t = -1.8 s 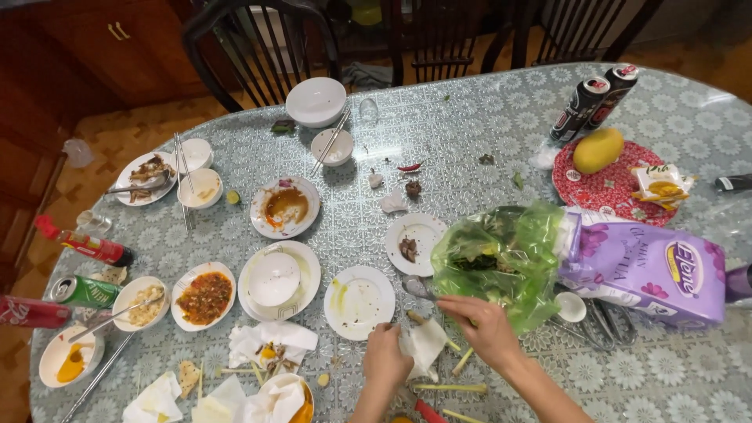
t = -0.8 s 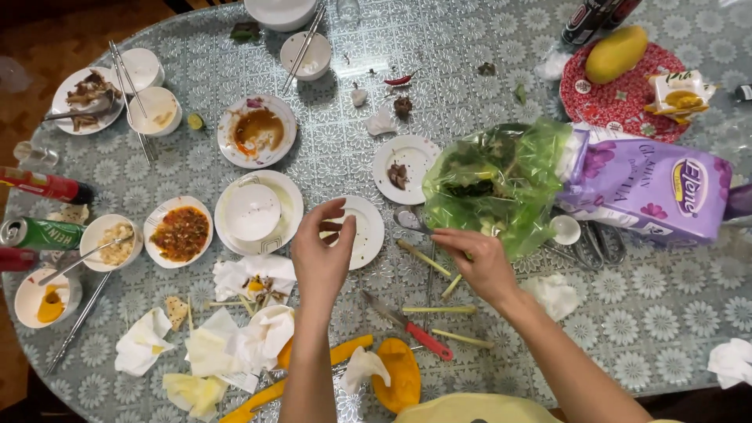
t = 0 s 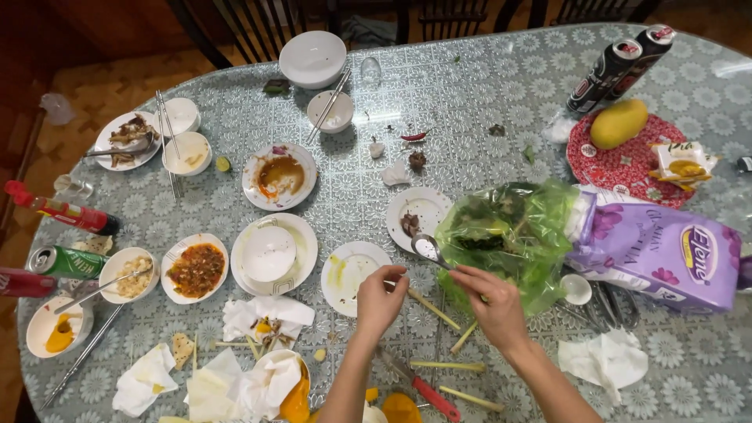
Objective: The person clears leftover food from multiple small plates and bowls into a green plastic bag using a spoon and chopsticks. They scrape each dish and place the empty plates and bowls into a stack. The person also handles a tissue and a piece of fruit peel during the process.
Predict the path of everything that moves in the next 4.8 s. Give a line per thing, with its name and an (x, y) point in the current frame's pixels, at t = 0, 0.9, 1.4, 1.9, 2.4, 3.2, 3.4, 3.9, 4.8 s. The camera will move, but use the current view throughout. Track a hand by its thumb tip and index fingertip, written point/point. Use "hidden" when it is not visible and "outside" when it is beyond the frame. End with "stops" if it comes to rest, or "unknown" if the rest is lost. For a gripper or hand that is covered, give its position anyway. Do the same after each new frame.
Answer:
short metal soup spoon: (434, 255) (534, 263) (559, 196) (546, 248) (547, 244) (499, 278) (491, 279) (474, 278) (404, 258)
small white plate: (419, 220) (422, 214) (450, 239) (511, 227) (486, 260) (358, 282) (366, 279) (363, 273) (362, 271)
white chili sauce dish: (195, 268) (195, 268) (195, 268) (195, 268) (195, 268) (195, 268) (195, 268) (195, 268) (210, 261)
green plastic bag: (505, 242) (505, 242) (524, 236) (511, 246) stops
left hand: (408, 278)/(407, 270) (406, 236)/(401, 224) (413, 261)/(410, 249) (488, 235)/(481, 227) (450, 276)/(444, 267) (344, 316)/(333, 309) (350, 313)/(339, 305) (354, 305)/(331, 297) (202, 302)/(198, 303)
right hand: (462, 284)/(450, 275) (581, 276)/(579, 270) (584, 213)/(580, 207) (591, 253)/(585, 248) (561, 250)/(555, 245) (533, 289)/(528, 281) (524, 287)/(518, 278) (511, 289)/(506, 278) (435, 263)/(433, 254)

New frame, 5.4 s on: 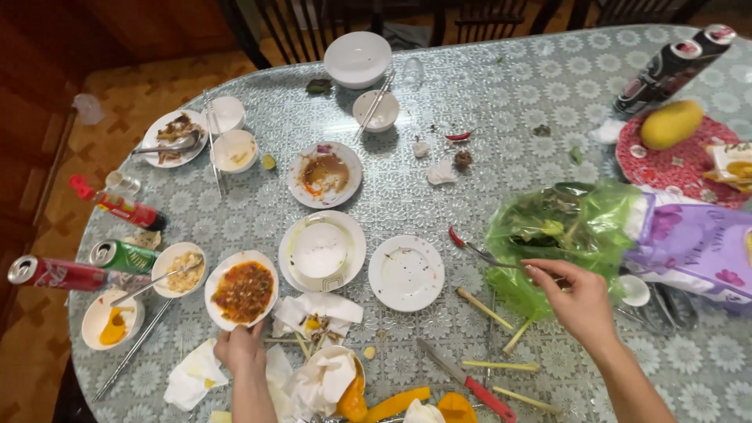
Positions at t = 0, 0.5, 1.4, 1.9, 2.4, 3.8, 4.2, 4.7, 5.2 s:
short metal soup spoon: (491, 258) (563, 271) (614, 225) (605, 231) (596, 225) (571, 240) (578, 246) (570, 263) (578, 248)
white chili sauce dish: (242, 290) (371, 251) (572, 221) (563, 226) (576, 242) (571, 254) (561, 249) (543, 265) (540, 265)
left hand: (248, 326)/(239, 320) (369, 295)/(364, 286) (559, 231)/(531, 225) (545, 228)/(517, 215) (556, 240)/(533, 232) (542, 248)/(527, 248) (533, 245)/(519, 240) (515, 264)/(501, 254) (515, 268)/(494, 253)
right hand: (528, 272)/(523, 264) (597, 288)/(590, 278) (654, 230)/(645, 225) (623, 237)/(615, 234) (622, 229)/(611, 225) (613, 244)/(602, 239) (626, 248)/(614, 243) (602, 276)/(592, 271) (620, 257)/(611, 252)

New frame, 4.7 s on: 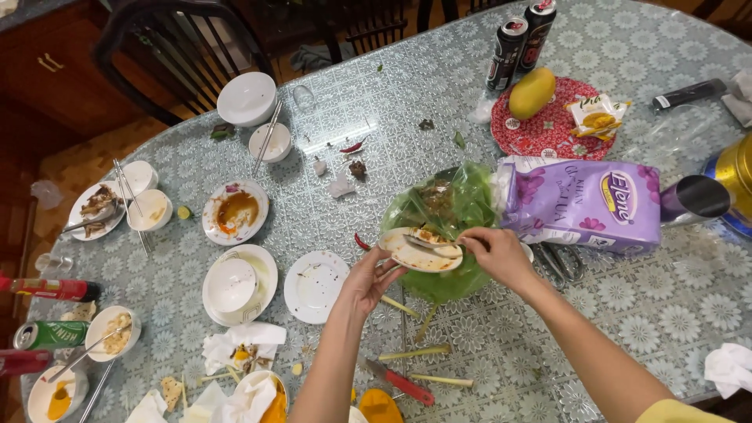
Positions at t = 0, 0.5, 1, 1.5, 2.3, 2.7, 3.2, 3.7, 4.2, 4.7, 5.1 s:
short metal soup spoon: (430, 243) (434, 228) (426, 239) (398, 262) (324, 307) (321, 298) (318, 303) (313, 296) stops
white chili sauce dish: (421, 249) (412, 250) (328, 295) (322, 285) (308, 285) stops
green plastic bag: (442, 233) (442, 233) (442, 233) (442, 233) (442, 233) (442, 233) (442, 233) (442, 233) (442, 233) (432, 235) (427, 221)
left hand: (392, 254)/(389, 246) (385, 259)/(378, 249) (321, 324)/(316, 322) (318, 315)/(305, 309) (291, 370)/(290, 360) outside outside (341, 374)/(324, 362) (393, 334)/(374, 305) (454, 285)/(449, 298) (424, 259)/(428, 261)
right hand: (465, 247)/(458, 245) (474, 227)/(468, 224) (464, 239)/(458, 233) (437, 261)/(432, 255) (351, 323)/(345, 310) (344, 315)/(340, 303) (349, 329)/(341, 304) (412, 325)/(414, 294) (456, 320)/(468, 278) (471, 238)/(457, 201) (471, 186)/(474, 178)

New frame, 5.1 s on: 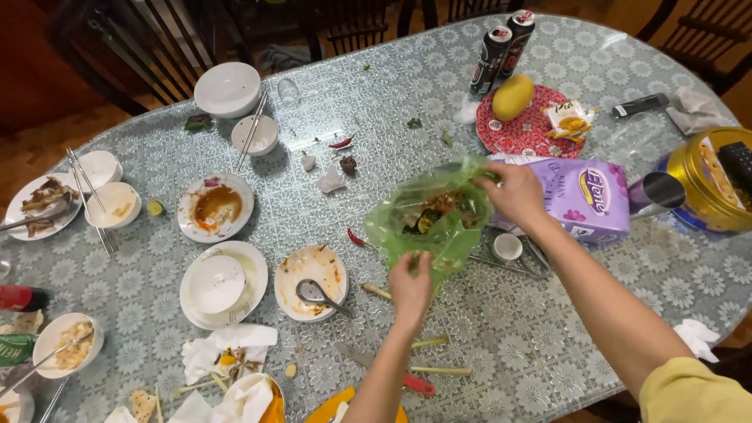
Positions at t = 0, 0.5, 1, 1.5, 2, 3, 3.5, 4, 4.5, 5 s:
green plastic bag: (430, 219) (433, 241) (436, 249) (438, 261) (458, 261) (441, 263) (423, 276) (422, 305) stops
crumpled white tissue: (698, 338) (698, 338) (698, 338) (698, 338) (665, 325) (391, 276) (437, 259) (434, 295) stops
small white bowl: (255, 399) (255, 399) (255, 399) (255, 399) (255, 399) (255, 399) (255, 399) (255, 399) (248, 413) (338, 388)
large crumpled white napkin: (246, 401) (246, 401) (246, 401) (246, 401) (246, 401) (246, 401) (246, 401) (246, 401) (237, 412) (322, 368)
orange mango peel piece: (274, 408) (274, 408) (274, 408) (274, 408) (274, 408) (274, 408) (274, 408) (274, 408) (269, 415) (344, 421)
left hand: (428, 256)/(430, 258) (357, 258)/(362, 250) (361, 265)/(358, 259) (351, 283)/(358, 278) (374, 285)/(365, 274) (348, 283)/(362, 275) (311, 293)/(333, 283) outside outside/(243, 421) (309, 402)/(317, 376)
right hand: (473, 184)/(474, 177) (488, 177)/(488, 182) (515, 195)/(529, 183) (705, 300)/(720, 284) (662, 337)/(657, 318) (394, 283)/(387, 292) (441, 263)/(445, 271) (471, 293)/(464, 273) (468, 329)/(462, 309) (526, 313)/(524, 292)

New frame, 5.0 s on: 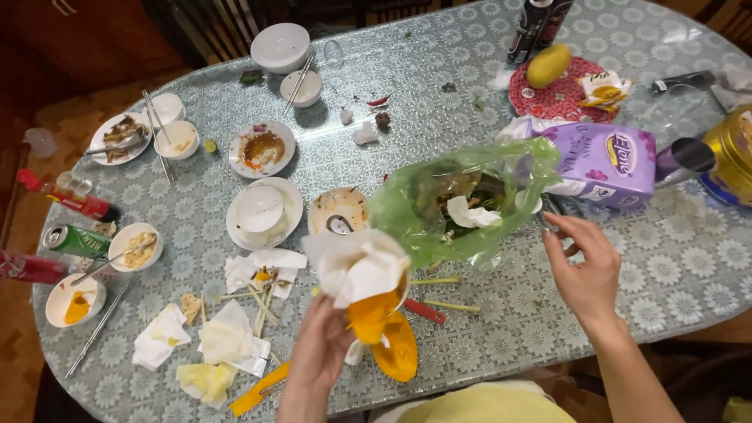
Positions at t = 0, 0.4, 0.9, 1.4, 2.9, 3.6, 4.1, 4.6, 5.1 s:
small white bowl: (370, 277) (470, 200) (414, 183) (389, 194) (338, 217) stops
large crumpled white napkin: (356, 266) (472, 187) hidden hidden hidden hidden hidden hidden hidden
orange mango peel piece: (371, 315) (480, 222) (423, 208) stops
left hand: (343, 294)/(350, 280) (458, 216)/(450, 205) (410, 208)/(414, 184) (374, 215)/(366, 214) (339, 240)/(324, 240) (261, 308)/(257, 306) (211, 297)/(207, 295) (169, 265)/(159, 268) (164, 271)/(161, 274)
right hand: (546, 234)/(547, 215) (562, 219)/(558, 208) (540, 212)/(534, 202) (519, 216)/(518, 199) (562, 175)/(564, 170) (402, 229)/(384, 211) (291, 281)/(263, 270) (256, 236)/(242, 226) (266, 229)/(255, 216)

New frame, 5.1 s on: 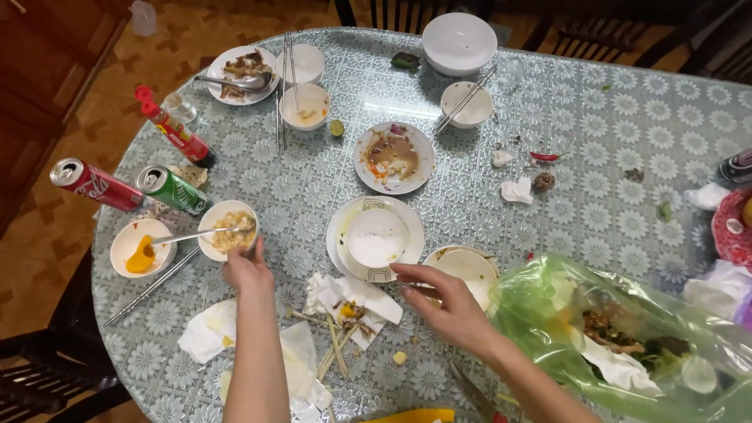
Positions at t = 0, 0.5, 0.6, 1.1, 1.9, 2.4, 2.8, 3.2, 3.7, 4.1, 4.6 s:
white bowl with rice leftovers: (228, 230) (445, 362) (512, 407) outside outside (672, 379) (650, 349) (652, 358) (674, 366) (669, 370) (695, 366)
long metal spoon: (202, 234) (440, 331) (514, 376) outside outside outside outside (723, 393) (743, 410) outside (734, 400)
left hand: (243, 249)/(236, 246) (411, 372)/(399, 333) (452, 396)/(447, 361) outside outside/(560, 379) (605, 372)/(565, 320) (591, 344)/(572, 297) (574, 344)/(573, 298) (586, 350)/(594, 304) (578, 350)/(591, 304) (581, 353)/(613, 309)
right hand: (403, 293)/(390, 266) (490, 318)/(470, 287) (521, 328)/(494, 297) (608, 410)/(588, 353) outside (685, 407)/(666, 390) (696, 396)/(675, 378) (684, 368)/(668, 355) (677, 369)/(659, 355) (691, 370)/(675, 353) (696, 378)/(676, 362)

